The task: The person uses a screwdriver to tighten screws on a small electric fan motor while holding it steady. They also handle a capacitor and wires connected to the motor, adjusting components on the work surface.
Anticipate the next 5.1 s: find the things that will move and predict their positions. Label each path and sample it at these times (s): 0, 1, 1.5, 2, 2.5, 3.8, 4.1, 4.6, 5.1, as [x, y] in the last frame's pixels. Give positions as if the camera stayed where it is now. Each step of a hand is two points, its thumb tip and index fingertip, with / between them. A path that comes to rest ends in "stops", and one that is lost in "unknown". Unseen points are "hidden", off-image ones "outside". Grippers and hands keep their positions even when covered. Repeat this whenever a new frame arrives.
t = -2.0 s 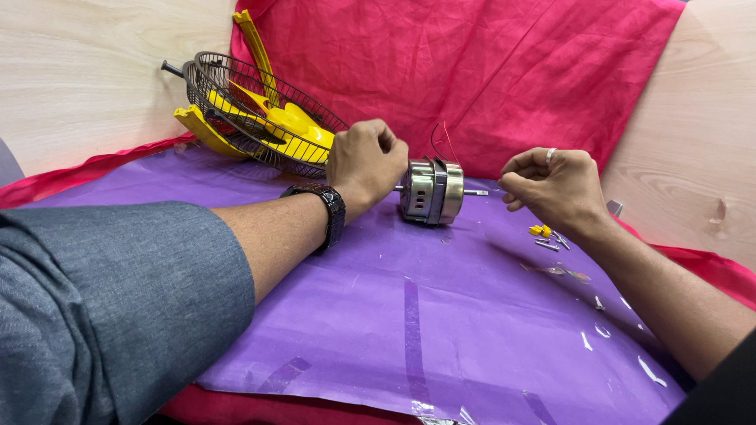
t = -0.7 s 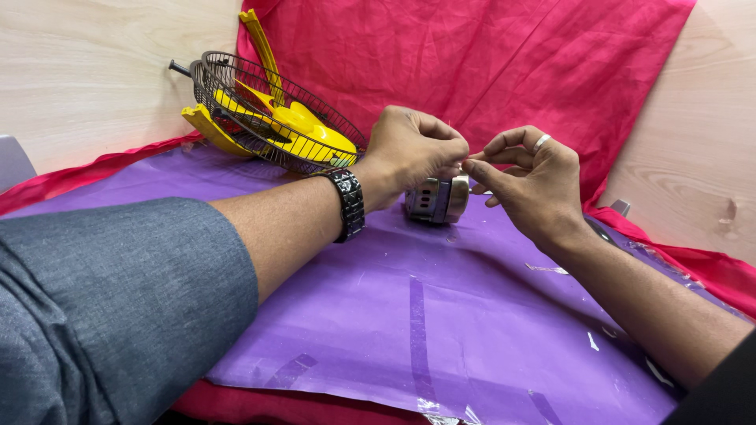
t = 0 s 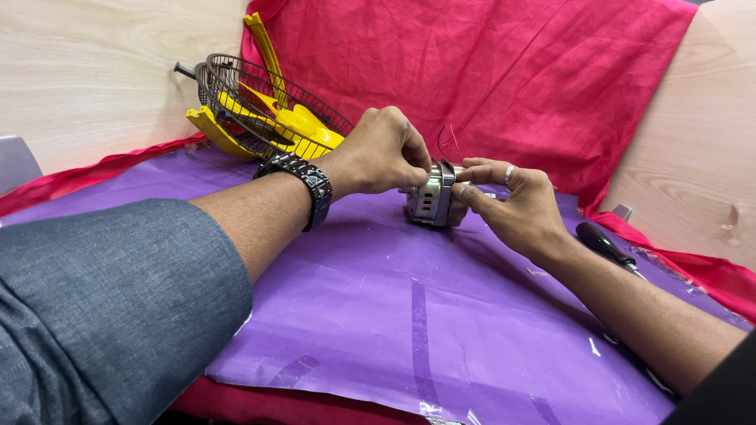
left hand: [417, 173]/[426, 167] [429, 177]/[430, 168] [422, 165]/[428, 167] [441, 170]/[433, 171] [432, 169]/[431, 168] [423, 160]/[429, 168] [429, 170]/[430, 171] [434, 179]/[434, 168] [437, 179]/[434, 172]

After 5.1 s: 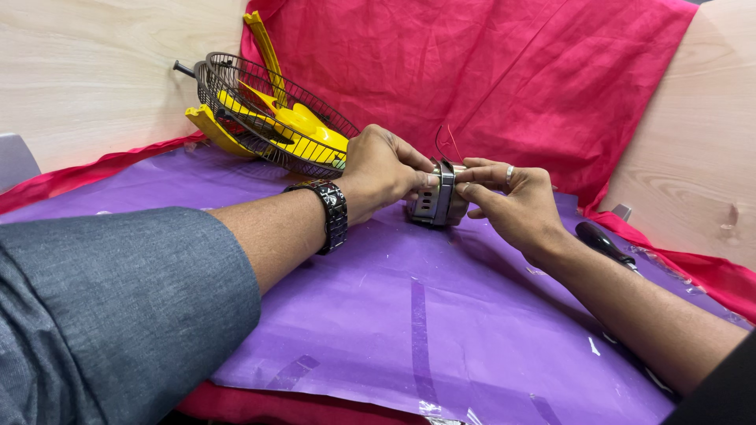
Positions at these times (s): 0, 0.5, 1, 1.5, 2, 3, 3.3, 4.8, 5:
left hand: [436, 179]/[432, 172] [432, 181]/[433, 167] [430, 180]/[424, 169] [434, 167]/[424, 169] [432, 166]/[429, 163] [427, 169]/[427, 181] [423, 167]/[420, 178] [428, 182]/[421, 173] [429, 180]/[420, 171]

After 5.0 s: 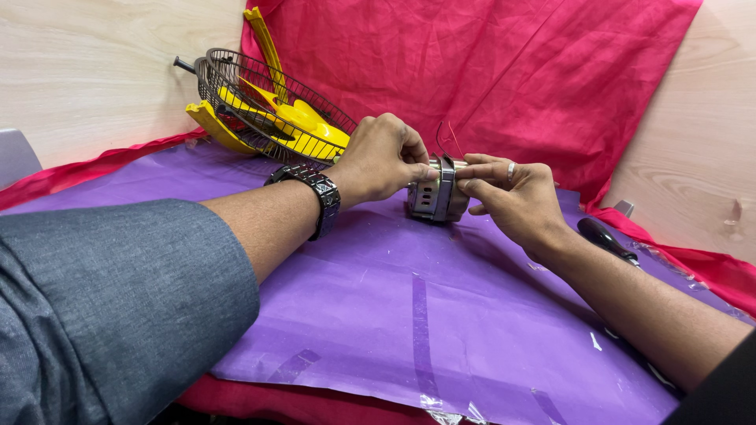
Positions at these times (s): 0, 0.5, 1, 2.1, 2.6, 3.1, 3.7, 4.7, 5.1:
black-handled screwdriver: [624, 254] [624, 254] [624, 254] [624, 254] [624, 254] [631, 260] [626, 151] [535, 168] [535, 169]
left hand: [431, 174]/[422, 165] [430, 174]/[426, 165] [435, 171]/[423, 170] [434, 161]/[431, 175] stops
right hand: [466, 184]/[457, 174] [466, 184]/[459, 173] [466, 184]/[459, 174] [467, 182]/[460, 172] [478, 178]/[472, 167] [593, 243]/[615, 243] [659, 132]/[654, 143] [571, 149]/[570, 160] [571, 148]/[570, 159]

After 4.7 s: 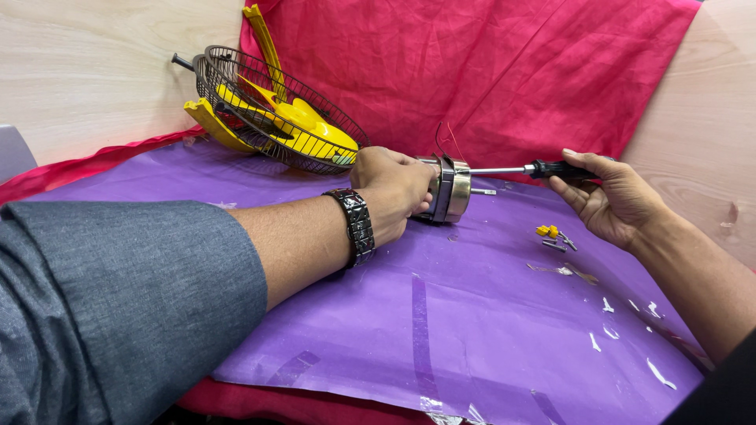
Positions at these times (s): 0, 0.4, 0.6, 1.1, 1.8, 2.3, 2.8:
black-handled screwdriver: [534, 170] [534, 171] [534, 170] [539, 182] [541, 195] stops
right hand: [570, 152]/[569, 162] [570, 151]/[569, 162] [570, 151]/[569, 163] [579, 160]/[574, 190] [577, 197]/[561, 200] [572, 179]/[572, 195] [563, 202]/[558, 194]

